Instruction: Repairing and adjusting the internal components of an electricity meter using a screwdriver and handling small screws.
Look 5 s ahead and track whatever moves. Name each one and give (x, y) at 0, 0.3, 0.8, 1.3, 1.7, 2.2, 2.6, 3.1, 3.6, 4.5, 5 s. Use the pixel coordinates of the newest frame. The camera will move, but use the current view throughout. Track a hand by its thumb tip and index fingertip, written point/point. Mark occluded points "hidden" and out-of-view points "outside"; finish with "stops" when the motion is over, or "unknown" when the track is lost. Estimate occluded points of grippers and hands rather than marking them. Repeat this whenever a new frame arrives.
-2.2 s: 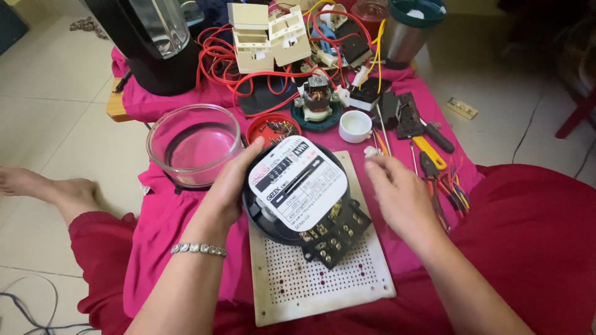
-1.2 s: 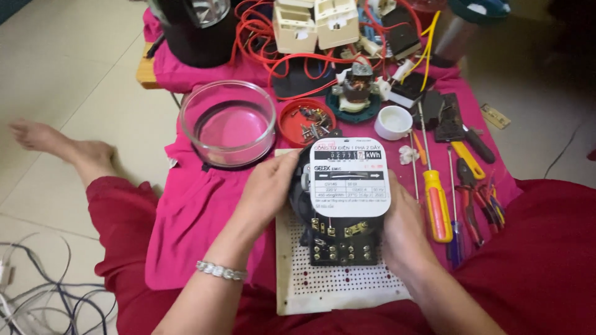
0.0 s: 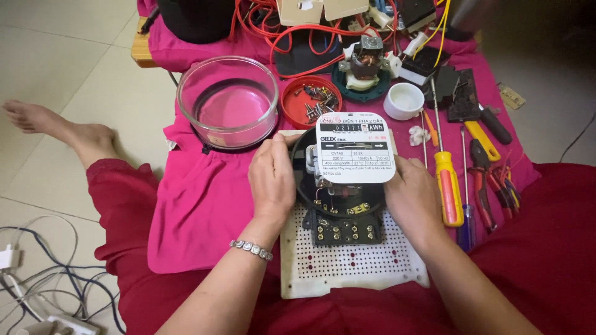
black electricity meter with white faceplate: (346, 175) (345, 175) (351, 175) (366, 182) (371, 178) (368, 176) (371, 173) (371, 175) (372, 174) (371, 170) (376, 170)
left hand: (278, 136)/(304, 132) (278, 136)/(304, 133) (293, 132)/(305, 146) (311, 134)/(316, 147) (325, 125)/(329, 140) (346, 99)/(339, 137) (350, 97)/(337, 129) (349, 99)/(336, 132) (338, 106)/(338, 133) (324, 167)/(320, 146) (325, 170)/(323, 145)
right hand: (386, 158)/(380, 165) (388, 158)/(378, 166) (398, 160)/(385, 170) (410, 173)/(396, 174) (411, 173)/(403, 172) (408, 162)/(397, 164) (412, 160)/(399, 161) (413, 158)/(400, 164) (421, 164)/(411, 170) (413, 176)/(415, 159) (419, 172)/(416, 156)

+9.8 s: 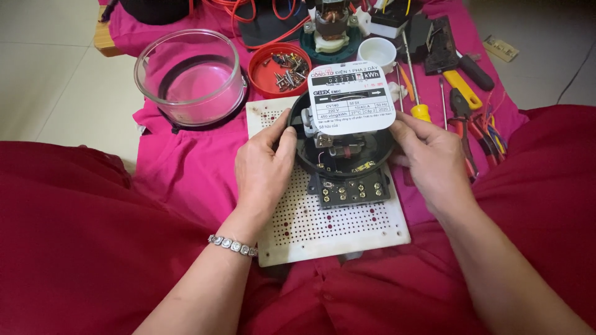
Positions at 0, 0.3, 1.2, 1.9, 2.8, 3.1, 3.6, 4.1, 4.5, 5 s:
right hand: (393, 124)/(393, 112) (394, 122)/(393, 111) (393, 127)/(394, 121) (395, 131)/(395, 122) (394, 129)/(395, 122) (393, 126)/(394, 120) (392, 124)/(394, 119) (392, 122)/(395, 118) (393, 125)/(393, 122) (393, 127)/(396, 124)

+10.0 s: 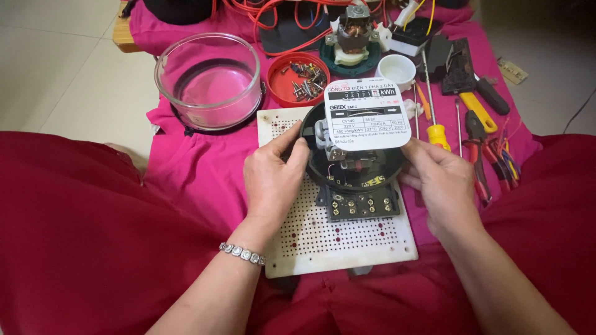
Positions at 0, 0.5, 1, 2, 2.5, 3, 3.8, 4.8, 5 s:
red round lid holding screws: (298, 80) (298, 80) (298, 80) (298, 80) (298, 80) (298, 80) (302, 78) (421, 53) (472, 83)
left hand: (303, 145)/(300, 123) (302, 146)/(298, 124) (302, 146)/(299, 124) (303, 147)/(299, 124) (302, 146)/(299, 124) (304, 137)/(300, 120) (295, 101)/(298, 99) (316, 90)/(325, 39) (307, 117)/(309, 87)
right hand: (404, 142)/(402, 138) (406, 143)/(404, 140) (403, 143)/(402, 140) (404, 140)/(401, 138) (403, 142)/(407, 137) (414, 106)/(406, 110) (421, 113)/(412, 110) (456, 63)/(455, 51) (512, 94)/(516, 82)

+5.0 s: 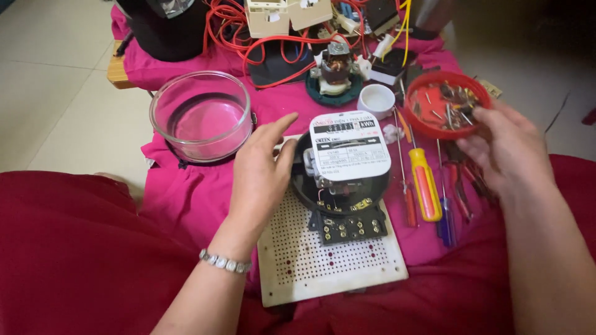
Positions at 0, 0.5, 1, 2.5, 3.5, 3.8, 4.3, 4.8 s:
red round lid holding screws: (446, 105) (418, 114) (373, 90) (280, 129) (280, 128) (285, 108) (336, 89) (425, 142)
large yellow and red screwdriver: (421, 169) (421, 169) (421, 169) (454, 155) (465, 146) stops
thin screwdriver with red handle: (407, 191) (407, 191) (407, 191) (407, 191) (418, 160) (422, 167) (427, 179) (433, 190)
thin screwdriver with blue handle: (443, 200) (443, 200) (443, 200) (443, 200) (432, 136) (436, 152) (443, 178) (450, 203)
left hand: (293, 145)/(293, 116) (292, 156)/(288, 137) (292, 103)/(294, 100) (249, 147)/(259, 144) (253, 145)/(262, 140) (261, 116)/(261, 120) (314, 100)/(309, 101) (268, 158)/(277, 145)
right hand: (482, 115)/(486, 102) (451, 123)/(459, 110) (392, 100)/(412, 92) (439, 161)/(469, 148) (408, 168)/(430, 156) (371, 117)/(370, 115) (360, 93)/(369, 84) (456, 139)/(456, 129)

